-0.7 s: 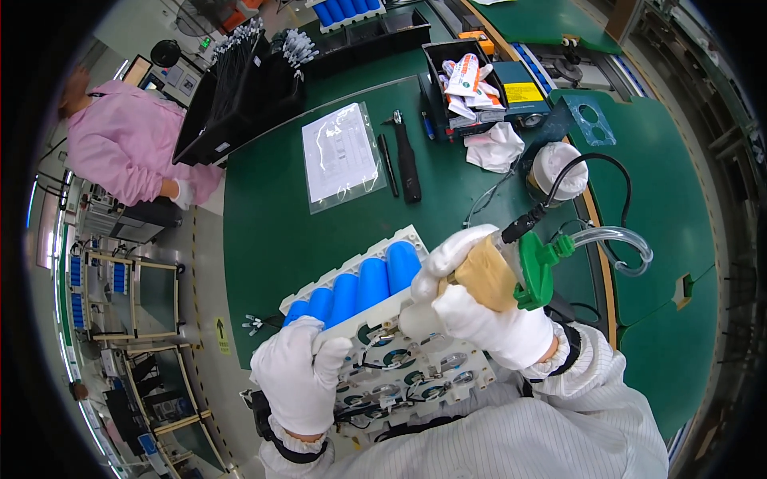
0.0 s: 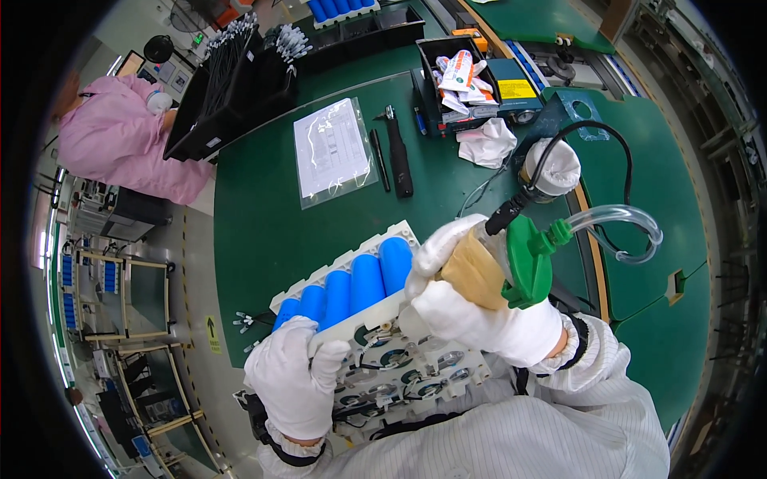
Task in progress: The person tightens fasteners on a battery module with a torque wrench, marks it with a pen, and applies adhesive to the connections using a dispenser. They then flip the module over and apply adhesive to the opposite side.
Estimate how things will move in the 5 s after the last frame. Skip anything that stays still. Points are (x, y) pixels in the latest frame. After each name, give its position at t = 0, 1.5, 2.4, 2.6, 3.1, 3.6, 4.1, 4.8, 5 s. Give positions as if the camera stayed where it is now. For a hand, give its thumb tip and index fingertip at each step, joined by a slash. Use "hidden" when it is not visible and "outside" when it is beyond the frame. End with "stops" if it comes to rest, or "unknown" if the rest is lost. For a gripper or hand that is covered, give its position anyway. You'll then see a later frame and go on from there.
adhesive dispenser with green cap: (477, 269) (352, 331) (409, 314) (403, 304) (397, 301) (535, 341) (501, 358) (499, 348) (470, 364)
battery module with blue cells and white frame: (372, 327) (334, 339) (346, 337) (345, 337) (343, 335) (353, 328) stops
left hand: (350, 343)/(308, 332) (351, 348)/(318, 353) (360, 346)/(317, 349) (363, 345)/(317, 351) (363, 343)/(316, 349) (357, 335)/(313, 347) (350, 331)/(309, 333) (345, 324)/(309, 329) (345, 322)/(308, 330)
right hand: (400, 296)/(407, 279) (330, 375)/(316, 330) (374, 367)/(339, 318) (366, 359)/(358, 313) (373, 352)/(350, 309) (487, 379)/(510, 320) (449, 397)/(461, 348) (449, 385)/(458, 333) (429, 396)/(430, 353)

